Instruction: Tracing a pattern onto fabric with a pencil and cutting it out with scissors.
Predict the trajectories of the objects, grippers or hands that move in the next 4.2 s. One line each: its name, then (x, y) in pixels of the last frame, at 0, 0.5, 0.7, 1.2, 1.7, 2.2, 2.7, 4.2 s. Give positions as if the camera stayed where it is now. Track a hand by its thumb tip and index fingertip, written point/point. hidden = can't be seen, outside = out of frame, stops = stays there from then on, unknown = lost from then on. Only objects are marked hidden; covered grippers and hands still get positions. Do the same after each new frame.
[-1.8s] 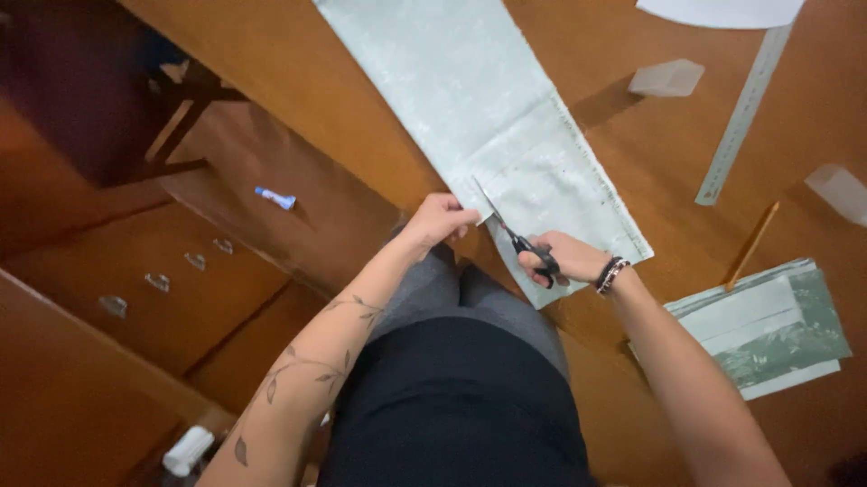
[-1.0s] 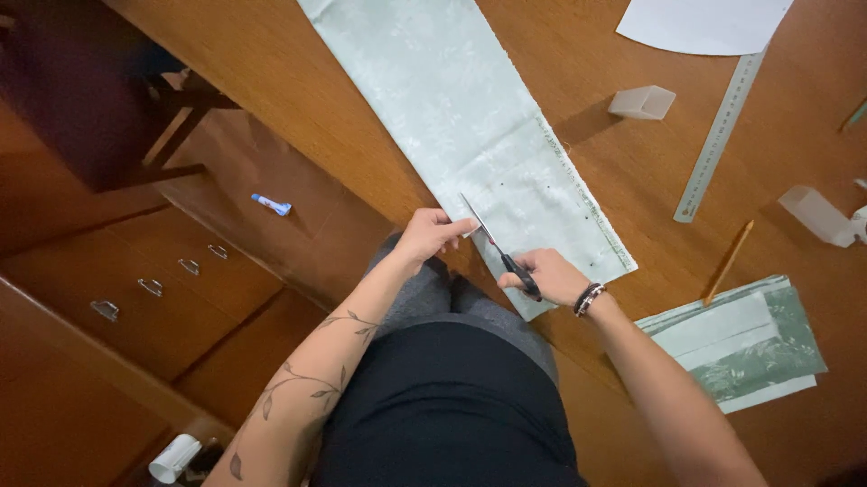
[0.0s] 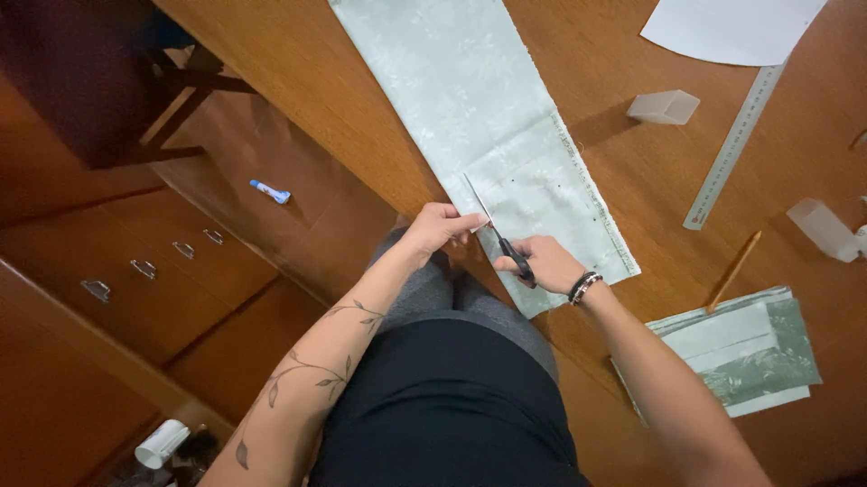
black-handled scissors: (501, 239) (494, 231) (492, 227) (490, 228) (490, 236) (468, 243) (448, 222) (447, 215)
large green leaf-print fabric: (440, 74) (437, 75) (436, 79) (436, 80) (431, 65) outside outside outside
left hand: (486, 220)/(472, 228) (486, 221)/(472, 229) (485, 221)/(471, 229) (483, 222)/(470, 229) (472, 216)/(459, 225) (455, 225)/(442, 224) (465, 151)/(470, 143) (464, 186)/(459, 178)
right hand: (487, 265)/(520, 277) (484, 247)/(505, 274) (479, 245)/(506, 268) (479, 251)/(508, 269) (479, 250)/(493, 277) (447, 239)/(440, 271) (423, 213)/(404, 235) (425, 202)/(403, 233)

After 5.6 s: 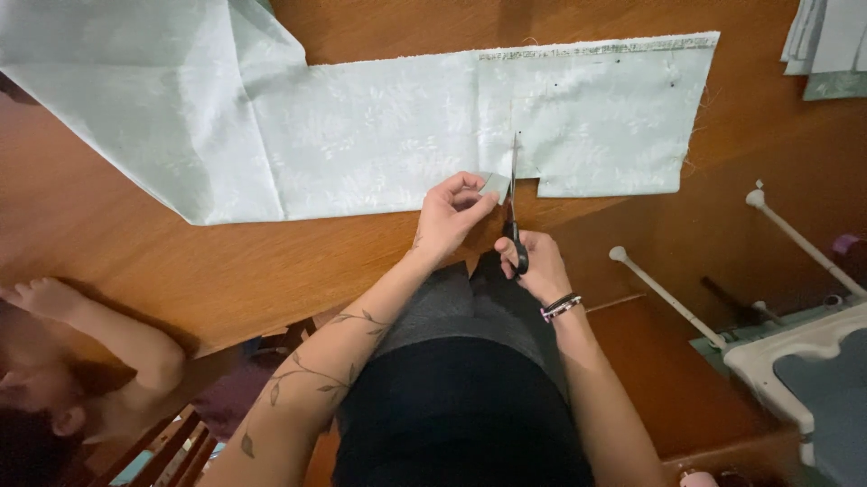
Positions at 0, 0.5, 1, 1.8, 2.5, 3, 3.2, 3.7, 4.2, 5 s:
black-handled scissors: (513, 219) (516, 209) (516, 194) (512, 192) (508, 185) (508, 193) (516, 183) (523, 177) (524, 173) (543, 160)
large green leaf-print fabric: (237, 122) (236, 123) (237, 118) (239, 116) outside outside outside outside outside (275, 2)
pinned pale green notched fabric piece: (612, 119) (612, 119) (612, 119) (612, 119) (612, 119) (617, 133) (634, 114) (649, 91) (748, 15) (748, 15)
left hand: (497, 197)/(485, 193) (498, 204)/(488, 198) (500, 208)/(492, 200) (495, 209)/(488, 202) (476, 174)/(473, 166) (579, 136)/(629, 152) (588, 130)/(638, 140) (589, 124)/(639, 134) (609, 52)/(630, 41) (545, 93)/outside
right hand: (490, 234)/(507, 265) (492, 224)/(509, 257) (498, 212)/(510, 243) (494, 205)/(506, 243) (490, 200)/(502, 231) (489, 208)/(491, 229) (498, 195)/(504, 222) (503, 189)/(505, 211) (510, 187)/(515, 206) (527, 192)/(537, 209)

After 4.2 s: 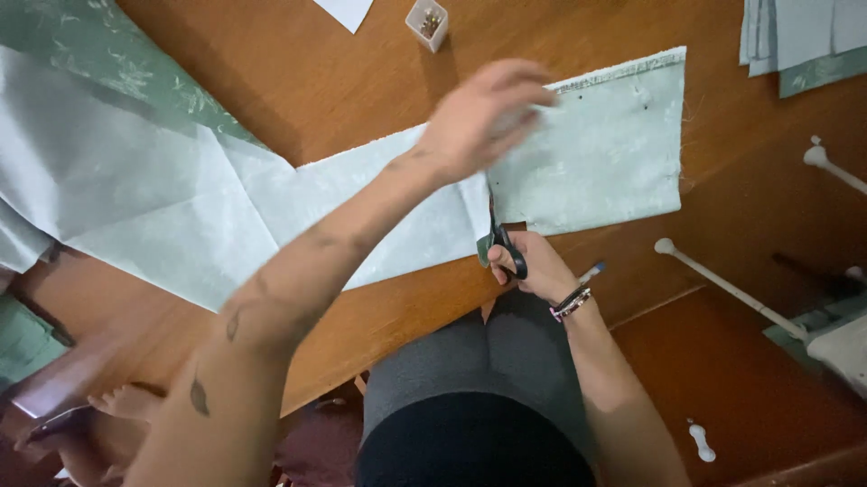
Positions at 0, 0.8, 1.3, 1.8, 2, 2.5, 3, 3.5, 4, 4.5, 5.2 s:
black-handled scissors: (497, 230) (505, 222) (508, 224) (500, 215) (500, 217) (496, 209) (491, 204) (488, 209) (622, 218) (701, 140) (544, 258)
large green leaf-print fabric: (203, 189) (202, 198) (202, 201) (202, 202) (199, 201) (200, 201) (199, 202) (195, 203) (195, 206) (197, 211) (191, 192)
pinned pale green notched fabric piece: (591, 149) (591, 149) (591, 149) (591, 149) (591, 149) (591, 149) (591, 149) (591, 149) (559, 149) (647, 138) (678, 98)
left hand: (534, 116)/(552, 101) (481, 171)/(502, 65) (483, 172)/(502, 51) (482, 175)/(498, 53) (482, 176)/(497, 53) (479, 180)/(492, 57) (468, 151)/(466, 61) (466, 159)/(464, 60) (465, 179)/(446, 143) (493, 171)/(489, 136) (502, 141)/(496, 127)
right hand: (486, 247)/(495, 263) (491, 259)/(513, 267) (488, 261)/(520, 268) (486, 249)/(504, 259) (483, 250)/(499, 263) (475, 247)/(522, 250) (473, 244)/(496, 249) (474, 249)/(494, 253) (573, 249)/(582, 243) (630, 157)/(658, 138) (529, 298)/(544, 292)

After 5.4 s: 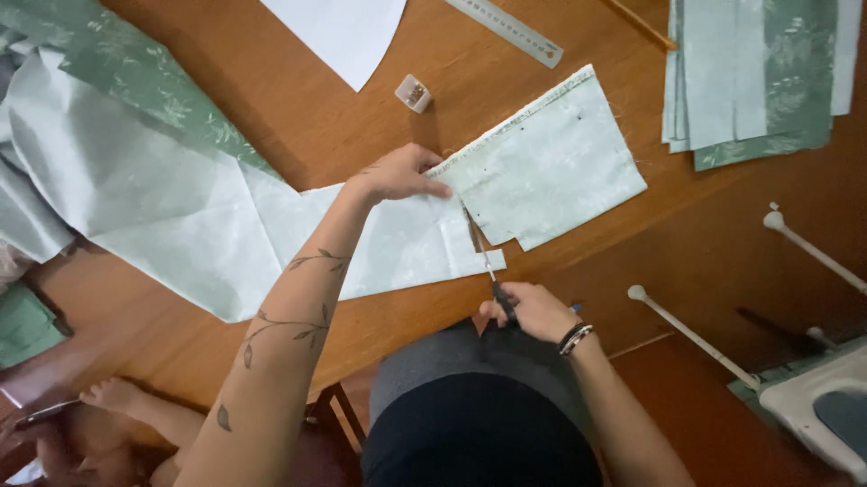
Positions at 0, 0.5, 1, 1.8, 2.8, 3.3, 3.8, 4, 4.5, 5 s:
black-handled scissors: (494, 281) (511, 271) (574, 159) (577, 164) (472, 226) (475, 233) (467, 246) (461, 245) (455, 248) (453, 245)
large green leaf-print fabric: (203, 200) (195, 207) (210, 195) (215, 195) (205, 197) (204, 200) (170, 188) (166, 188) stops
pinned pale green notched fabric piece: (546, 162) (503, 170) (532, 160) (500, 164) stops
left hand: (449, 195)/(447, 180) (438, 197)/(436, 188) (470, 182)/(471, 161) (462, 183)/(462, 170) (458, 199)/(455, 149) (453, 204)/(449, 143) (429, 203)/(420, 144) (429, 213)/(416, 147) (420, 222)/(408, 153) (422, 230)/(409, 156)
right hand: (482, 310)/(499, 320) (499, 284)/(522, 301) (529, 177)/(590, 143) (537, 188)/(578, 179) (455, 254)/(481, 278) (455, 262)/(490, 284) (447, 280)/(487, 293) (442, 282)/(481, 291) (438, 285)/(479, 290) (436, 287)/(478, 288)

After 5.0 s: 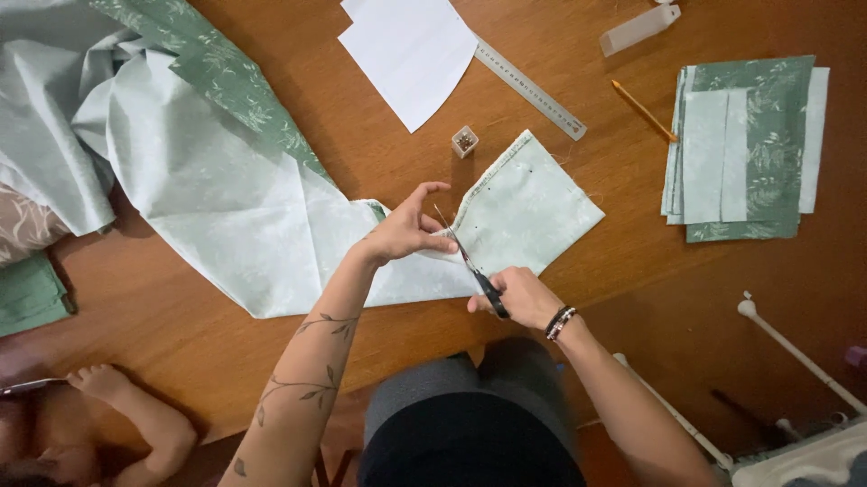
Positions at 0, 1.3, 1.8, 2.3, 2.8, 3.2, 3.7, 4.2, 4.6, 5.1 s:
black-handled scissors: (477, 273) (502, 272) (545, 252) (637, 228) (599, 207) (598, 197) stops
large green leaf-print fabric: (241, 183) (235, 193) (229, 199) (247, 196) (254, 197) (244, 200) (251, 205) (242, 190) stops
pinned pale green notched fabric piece: (526, 207) (507, 219) (478, 221) (576, 198) stops
left hand: (454, 255)/(450, 191) (430, 293)/(441, 233) (387, 311)/(393, 308) (493, 204)/(491, 207) (472, 207)/(484, 177) (360, 215)/(362, 189) (362, 221)/(350, 196) (357, 220)/(349, 200) (363, 220)/(350, 199) (367, 223)/(363, 208)
right hand: (458, 307)/(494, 315) (498, 306)/(503, 331) (505, 282)/(529, 233) (593, 234)/(631, 236) (611, 232)/(620, 217) (509, 211)/(514, 189) (474, 195)/(478, 184) (485, 199)/(486, 178) (485, 201)/(485, 181) (494, 206)/(497, 186)

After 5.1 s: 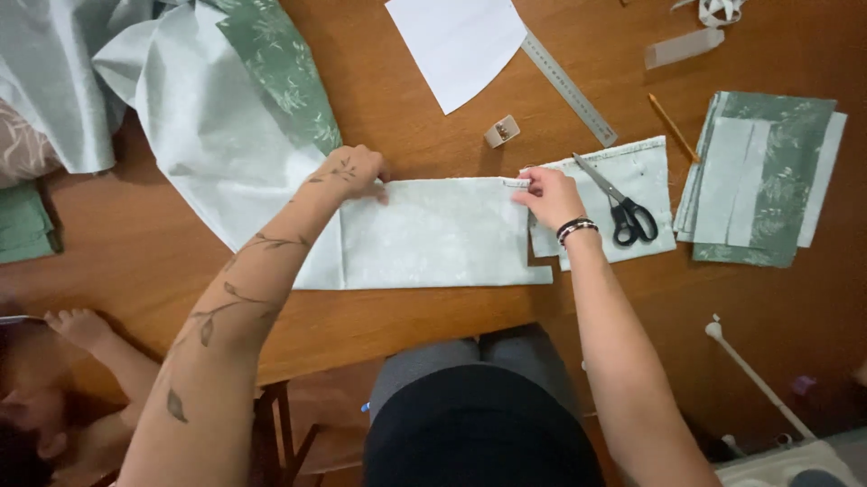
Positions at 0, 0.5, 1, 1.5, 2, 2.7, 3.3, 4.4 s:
large green leaf-print fabric: (264, 152) (253, 156) (242, 152) (238, 144) stops
left hand: (384, 200)/(382, 184) (372, 208)/(369, 199) (361, 209)/(351, 200) (361, 211)/(349, 201) (364, 206)/(358, 193) (338, 249)/(315, 215) (410, 275)/(401, 240) (510, 269)/(502, 241)
right hand: (514, 201)/(518, 181) (506, 202)/(510, 185) (447, 255)/(450, 226) (410, 262)/(424, 216) (434, 252)/(458, 208) (447, 248)/(455, 210) (443, 250)/(454, 211) (624, 231)/(633, 215)

